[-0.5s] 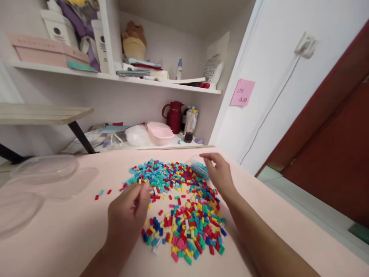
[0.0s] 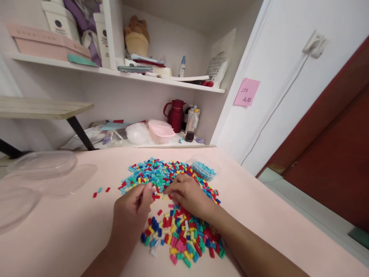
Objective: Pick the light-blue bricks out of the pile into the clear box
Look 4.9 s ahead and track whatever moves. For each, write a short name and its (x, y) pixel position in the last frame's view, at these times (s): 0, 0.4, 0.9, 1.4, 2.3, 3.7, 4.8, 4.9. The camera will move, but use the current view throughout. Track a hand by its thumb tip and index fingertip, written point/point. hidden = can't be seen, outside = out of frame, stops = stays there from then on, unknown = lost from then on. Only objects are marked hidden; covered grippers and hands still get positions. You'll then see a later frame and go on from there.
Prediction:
light-blue brick: hidden hidden hidden (171, 197) (168, 192) (164, 191) hidden hidden
left hand: (151, 189)/(151, 204) (151, 187)/(153, 200) (154, 187)/(156, 200) (154, 189)/(156, 202) (165, 197)/(167, 191) (160, 193)/(163, 190) (157, 190)/(156, 187) (156, 190)/(155, 186)
right hand: (173, 193)/(167, 196) (174, 190)/(166, 192) (178, 196)/(172, 196) (177, 197)/(171, 198) (170, 191)/(171, 196) (165, 193)/(165, 192) (205, 160)/(201, 157) (192, 169)/(187, 168)

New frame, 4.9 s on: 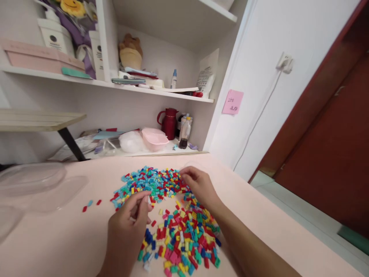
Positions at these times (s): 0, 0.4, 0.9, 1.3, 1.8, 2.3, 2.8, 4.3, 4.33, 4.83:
light-blue brick: hidden hidden hidden (159, 207) (159, 199) (156, 200) stops
left hand: (149, 199)/(148, 196) (147, 198)/(149, 196) (148, 199)/(150, 198) (148, 200)/(151, 198) (158, 206)/(159, 197) (157, 204)/(156, 199) (152, 202)/(156, 196) (153, 204)/(156, 195) (153, 204)/(156, 195) (153, 204)/(154, 200)
right hand: (184, 177)/(179, 176) (164, 204)/(157, 202) (164, 206)/(155, 203) (163, 208)/(157, 207) (159, 197)/(161, 204) (158, 200)/(159, 206) (157, 201)/(161, 200) (158, 206)/(159, 202) stops

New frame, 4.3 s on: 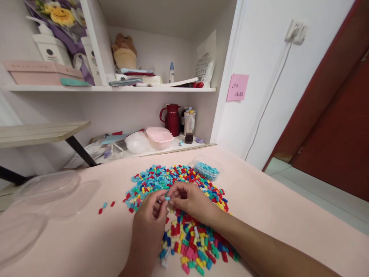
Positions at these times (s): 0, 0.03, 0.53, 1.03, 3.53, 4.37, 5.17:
left hand: (164, 202)/(166, 193) (165, 202)/(166, 193) (164, 202)/(165, 198) (165, 199)/(163, 196) (116, 201)/(116, 194) unknown
right hand: (169, 204)/(169, 200) (169, 204)/(169, 200) (167, 205)/(169, 200) (169, 201)/(169, 199) (203, 160)/(197, 160) (205, 185)/(200, 188) (195, 189)/(188, 189)

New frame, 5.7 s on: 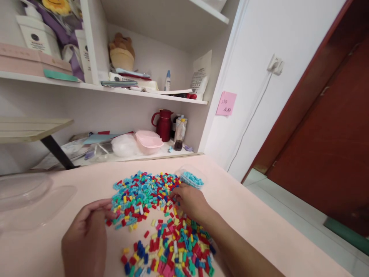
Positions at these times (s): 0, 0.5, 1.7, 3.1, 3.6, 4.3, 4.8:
light-blue brick: hidden hidden hidden (150, 210) (150, 210) (190, 167) hidden
left hand: (103, 211)/(108, 204) (129, 219)/(134, 213) (143, 214)/(147, 212) (148, 214)/(149, 212) (146, 213)/(149, 212) (146, 213)/(144, 208) (145, 214)/(145, 210)
right hand: (178, 200)/(171, 199) (180, 203)/(176, 200) (165, 205)/(160, 199) (152, 205)/(150, 214) (154, 215)/(150, 213) (191, 170)/(189, 170) (199, 170)/(198, 160)

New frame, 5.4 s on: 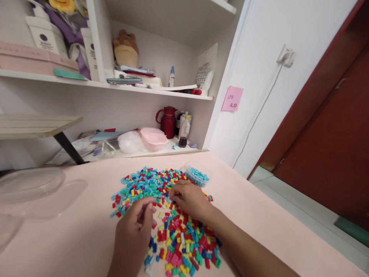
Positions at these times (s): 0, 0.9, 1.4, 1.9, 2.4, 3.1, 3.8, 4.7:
right hand: (176, 198)/(171, 200) (173, 201)/(164, 200) (178, 199)/(168, 201) (177, 202)/(168, 203) (173, 206)/(170, 205) (160, 209)/(160, 208) stops

